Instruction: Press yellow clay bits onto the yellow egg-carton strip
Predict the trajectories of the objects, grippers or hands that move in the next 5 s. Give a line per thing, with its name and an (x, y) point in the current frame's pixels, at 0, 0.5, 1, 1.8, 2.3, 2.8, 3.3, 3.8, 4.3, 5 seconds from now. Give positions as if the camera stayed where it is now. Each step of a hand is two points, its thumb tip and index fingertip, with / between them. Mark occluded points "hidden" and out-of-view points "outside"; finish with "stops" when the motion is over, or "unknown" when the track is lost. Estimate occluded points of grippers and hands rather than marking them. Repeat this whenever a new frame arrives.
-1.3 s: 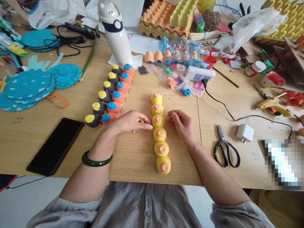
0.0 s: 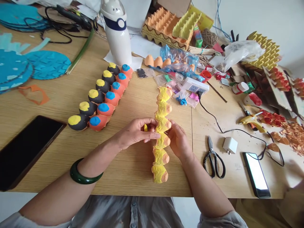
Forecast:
yellow egg-carton strip: (162, 134) (160, 134) (162, 134) (161, 134) (153, 129) (153, 121) stops
small lump of yellow clay: (145, 127) (144, 127) (144, 128) (143, 126) (136, 122) (150, 121) (163, 120) (176, 120) stops
left hand: (162, 135)/(159, 130) (161, 130)/(155, 133) (160, 133)/(154, 136) (160, 129)/(157, 132) (153, 120)/(144, 127) (141, 105)/(144, 106) (155, 121)/(166, 114) (140, 106)/(143, 104) (145, 110)/(147, 104) (158, 146)/(165, 121)
right hand: (170, 120)/(161, 120) (169, 121)/(162, 120) (169, 121)/(162, 120) (168, 121)/(163, 120) (165, 125)/(162, 118) (165, 124)/(161, 120) (160, 131)/(156, 124) (173, 120)/(174, 118) (174, 118)/(172, 118) (175, 116)/(171, 117)

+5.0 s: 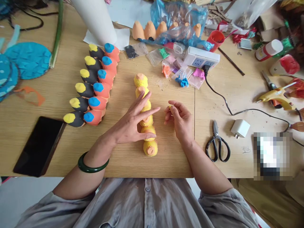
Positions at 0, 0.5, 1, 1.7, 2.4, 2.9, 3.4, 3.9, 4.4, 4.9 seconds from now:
small lump of yellow clay: (171, 106) (169, 109) (164, 111) (162, 114) (161, 117) (159, 118) stops
left hand: (155, 136)/(161, 110) (154, 138)/(161, 109) (155, 130)/(160, 107) (144, 112)/(144, 92) (161, 118)/(162, 118) (159, 118)/(159, 117) (158, 119)/(158, 121) (159, 120)/(160, 117) (159, 120)/(159, 118) (158, 119)/(159, 121)
right hand: (171, 104)/(168, 103) (168, 105)/(165, 109) (164, 108)/(162, 110) (162, 108)/(161, 115) (163, 114)/(157, 107) (161, 114)/(159, 123) (159, 115)/(159, 125) (159, 114)/(160, 126) (160, 115)/(159, 123) (160, 116)/(159, 124)

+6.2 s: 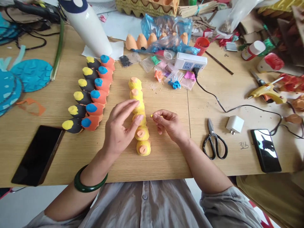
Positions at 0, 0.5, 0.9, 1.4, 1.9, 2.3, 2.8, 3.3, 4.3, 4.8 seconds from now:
yellow egg-carton strip: (139, 114) (139, 114) (148, 99) (138, 79) (140, 80) (142, 80) (138, 77) (140, 79) (152, 81) (154, 83)
small lump of yellow clay: (152, 116) (159, 116) (166, 116) (166, 124) (166, 124) hidden hidden hidden hidden hidden
left hand: (141, 117)/(141, 103) (145, 133)/(134, 116) (143, 117)/(139, 103) (145, 116)/(133, 93) (148, 118)/(136, 95) (149, 119)/(136, 96) (148, 118)/(133, 94) (146, 121)/(132, 95) (145, 124)/(141, 99) (145, 124)/(144, 101)
right hand: (151, 116)/(153, 119) (146, 118)/(150, 120) (152, 114)/(155, 115) (154, 121)/(153, 121) (155, 122)/(152, 120) (154, 125)/(150, 121) (153, 130)/(143, 119) (147, 124)/(149, 129) (148, 124)/(154, 132) (149, 125)/(155, 134)

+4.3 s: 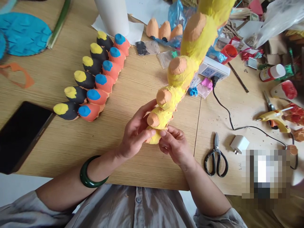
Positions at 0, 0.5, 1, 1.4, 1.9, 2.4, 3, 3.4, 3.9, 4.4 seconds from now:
yellow egg-carton strip: (178, 82) (179, 85) (169, 80) (170, 82) (178, 85) (179, 85) (169, 83) (159, 81) (153, 92) (158, 95)
small lump of yellow clay: hidden hidden (167, 138) hidden hidden hidden hidden (170, 122) stops
left hand: (158, 130)/(159, 100) (156, 129)/(161, 102) (155, 127)/(158, 99) (156, 127)/(157, 99) (159, 131)/(159, 101) (160, 132)/(160, 102) (157, 127)/(159, 99) (152, 121)/(154, 97) (150, 117)/(147, 99) (150, 119)/(149, 102)
right hand: (160, 130)/(163, 139) (160, 131)/(164, 141) (163, 128)/(164, 139) (159, 132)/(160, 138) (159, 129)/(164, 138) (162, 131)/(164, 138) (158, 135)/(161, 141) (168, 126)/(167, 120) (170, 118)/(165, 120) (173, 117)/(166, 122)

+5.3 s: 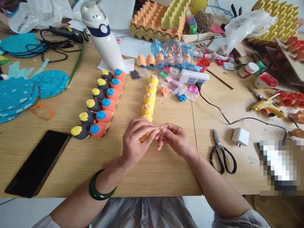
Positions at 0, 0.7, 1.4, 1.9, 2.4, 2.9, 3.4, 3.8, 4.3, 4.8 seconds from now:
small lump of yellow clay: (160, 130) (160, 130) (160, 130) (160, 130) (160, 130) (166, 129) (168, 136) hidden hidden hidden
left hand: (157, 129)/(161, 129) (159, 132)/(163, 126) (157, 130)/(160, 131) (158, 131)/(161, 129) (157, 129)/(159, 130) (153, 126)/(156, 124) (156, 129)/(164, 125) (154, 128)/(160, 118) (148, 129)/(136, 109) (142, 120)/(134, 104)
right hand: (162, 128)/(158, 133) (163, 128)/(161, 138) (162, 128)/(159, 137) (162, 129)/(159, 136) (162, 127)/(160, 130) (164, 129)/(161, 125) (162, 127)/(160, 135) (161, 127)/(159, 133) (158, 126)/(156, 132) (156, 130)/(155, 135)

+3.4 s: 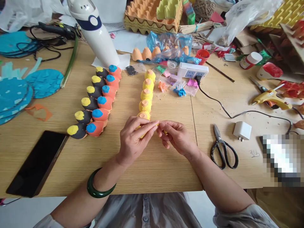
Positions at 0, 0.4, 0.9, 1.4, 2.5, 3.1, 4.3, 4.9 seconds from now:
yellow egg-carton strip: (146, 102) (146, 102) (145, 104) (144, 101) (146, 97) (148, 99) (134, 94) (146, 99)
left hand: (154, 125)/(161, 122) (151, 125)/(157, 114) (146, 126)/(133, 106) (139, 118)/(131, 101) (144, 117)/(135, 102) (145, 119)/(138, 104) (138, 114)/(127, 101) (143, 117)/(140, 105)
right hand: (159, 123)/(158, 132) (159, 123)/(157, 130) (155, 123)/(154, 129) (154, 126)/(153, 132) (149, 134)/(148, 138) (147, 138)/(151, 139) (148, 141)/(142, 127) (149, 135)/(151, 140)

